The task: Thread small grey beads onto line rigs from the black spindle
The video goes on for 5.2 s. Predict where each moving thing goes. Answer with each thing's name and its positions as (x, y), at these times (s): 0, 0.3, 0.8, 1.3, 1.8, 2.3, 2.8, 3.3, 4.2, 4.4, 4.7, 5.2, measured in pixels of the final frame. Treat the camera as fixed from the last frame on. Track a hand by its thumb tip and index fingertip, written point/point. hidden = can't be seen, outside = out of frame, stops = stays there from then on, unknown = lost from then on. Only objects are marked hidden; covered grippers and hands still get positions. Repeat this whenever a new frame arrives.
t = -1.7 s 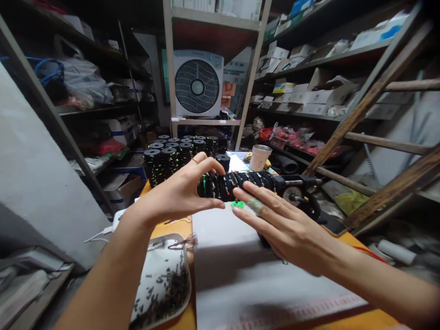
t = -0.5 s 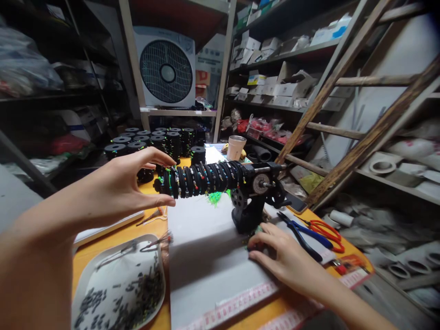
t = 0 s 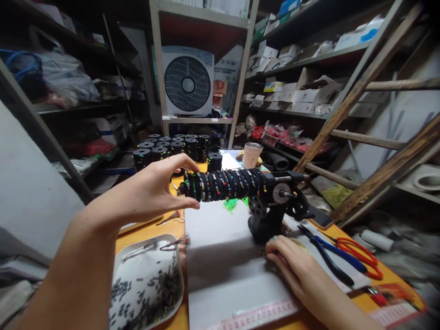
black spool stack with multicolored beaded rigs: (225, 184) (223, 185) (211, 186) (210, 186) (210, 188) (208, 190) (215, 184) (218, 186) (225, 186) (222, 186) (212, 188) (201, 188)
left hand: (200, 204)/(198, 174) (200, 205)/(197, 178) (200, 199)/(198, 177) (201, 189)/(198, 178) (200, 204)/(198, 177) (198, 207)/(200, 179) (197, 205)/(198, 180) (196, 206)/(196, 180) (200, 207)/(201, 177) (197, 206)/(201, 176) stops
right hand: (272, 252)/(268, 260) (265, 233)/(258, 235) (216, 176)/(214, 172) (212, 178)/(208, 178) (211, 184)/(206, 184) (214, 187)/(206, 195) (208, 204)/(197, 206) (219, 220)/(198, 207) (269, 252)/(267, 261) (259, 249)/(255, 254) (216, 192)/(210, 197) (195, 170)/(193, 175)

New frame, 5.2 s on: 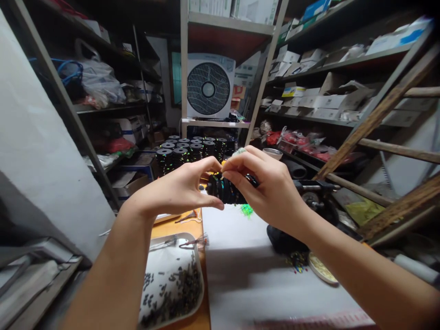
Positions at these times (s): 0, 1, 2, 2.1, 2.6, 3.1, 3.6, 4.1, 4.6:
black spool stack with multicolored beaded rigs: (234, 190) (234, 191) (232, 191) (232, 192) (228, 189) (242, 186) (249, 187) (249, 189) (253, 187)
left hand: (225, 207)/(227, 182) (225, 208)/(225, 180) (224, 208)/(224, 181) (224, 208)/(224, 181) (224, 207)/(224, 181) (221, 201)/(220, 170) (213, 171)/(215, 163) (214, 167)/(216, 176) (216, 168)/(213, 169)
right hand: (230, 171)/(227, 176) (233, 182)/(230, 187) (231, 184)/(229, 189) (231, 184)/(229, 189) (233, 193)/(223, 196) (260, 188)/(250, 165) (278, 164)/(264, 180) (287, 179)/(264, 171) (301, 157)/(276, 141)

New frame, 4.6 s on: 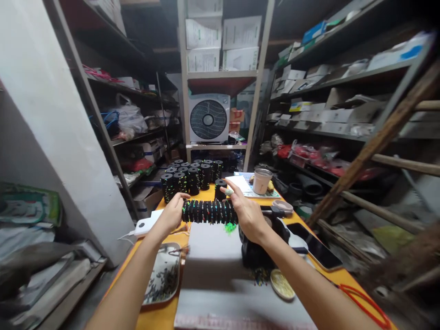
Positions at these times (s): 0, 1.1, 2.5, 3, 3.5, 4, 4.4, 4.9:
small black spindle nut: hidden (179, 211) hidden hidden (202, 290) stops
left hand: (189, 196)/(190, 196) (174, 201)/(179, 200) (185, 247)/(189, 245) (204, 297)/(208, 276) (172, 246)/(172, 236) (185, 227)/(186, 210) (213, 224)/(221, 209) (228, 208)/(234, 201)
right hand: (234, 194)/(225, 180) (244, 188)/(231, 179) (231, 196)/(224, 182) (221, 213)/(209, 199) (256, 219)/(244, 206) (269, 270)/(259, 254) (264, 270)/(252, 255) (274, 275)/(259, 260)

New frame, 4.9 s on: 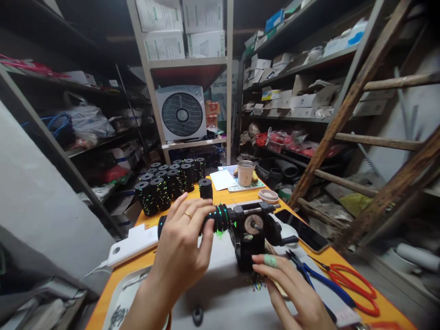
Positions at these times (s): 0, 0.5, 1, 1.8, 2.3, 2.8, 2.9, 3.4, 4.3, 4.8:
black spool stack with multicolored beaded rigs: (203, 221) (194, 223) (194, 223) (177, 225) (76, 236) (177, 181) (183, 179) (195, 176) (192, 181) hidden
left hand: (212, 219)/(219, 208) (156, 217)/(169, 207) (141, 251)/(145, 241) (146, 244)/(144, 229) unknown
right hand: (273, 284)/(255, 270) (275, 285)/(258, 271) (257, 280)/(242, 267) (210, 226)/(197, 209) (103, 238)/(108, 224) (179, 185)/(184, 181) (183, 184)/(188, 182) (190, 183)/(195, 182) (188, 199)/(193, 195) (205, 199)/(211, 197)

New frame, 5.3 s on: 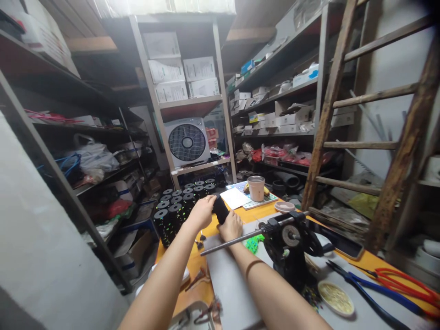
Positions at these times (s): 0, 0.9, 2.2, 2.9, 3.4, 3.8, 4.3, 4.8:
black spool stack with green and blue beaded rigs: (221, 210) (147, 272) (241, 240) (239, 241) (237, 245) (239, 241) (237, 244) (239, 246)
left hand: (220, 209)/(220, 199) outside/(88, 290) (206, 275)/(210, 243) (217, 250)/(211, 238) (217, 247)/(213, 239) (216, 258)/(213, 238) (221, 254)/(215, 237) (222, 249)/(218, 242)
right hand: (221, 215)/(225, 210) (180, 275)/(176, 249) (267, 245)/(253, 225) (243, 199)/(237, 199) (230, 248)/(216, 234) (225, 196)/(221, 202) (225, 253)/(211, 228) (222, 254)/(225, 247)

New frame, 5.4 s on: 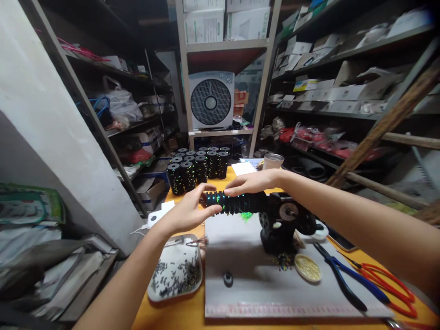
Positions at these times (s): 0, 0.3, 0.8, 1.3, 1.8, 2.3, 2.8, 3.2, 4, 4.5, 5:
left hand: (222, 207)/(219, 193) (222, 204)/(221, 195) (221, 201)/(220, 194) (229, 206)/(226, 194) (234, 206)/(229, 195) (235, 206)/(229, 195) (234, 206)/(229, 195) (234, 207)/(229, 195) (237, 207)/(231, 192) stops
right hand: (225, 194)/(224, 197) (226, 207)/(224, 201) (230, 221)/(221, 193) (231, 210)/(228, 199) (239, 212)/(235, 197) (237, 199)/(233, 195) (237, 194)/(235, 197) (233, 193)/(236, 195) (242, 209)/(233, 196) (246, 225)/(235, 200) (240, 205)/(233, 197)

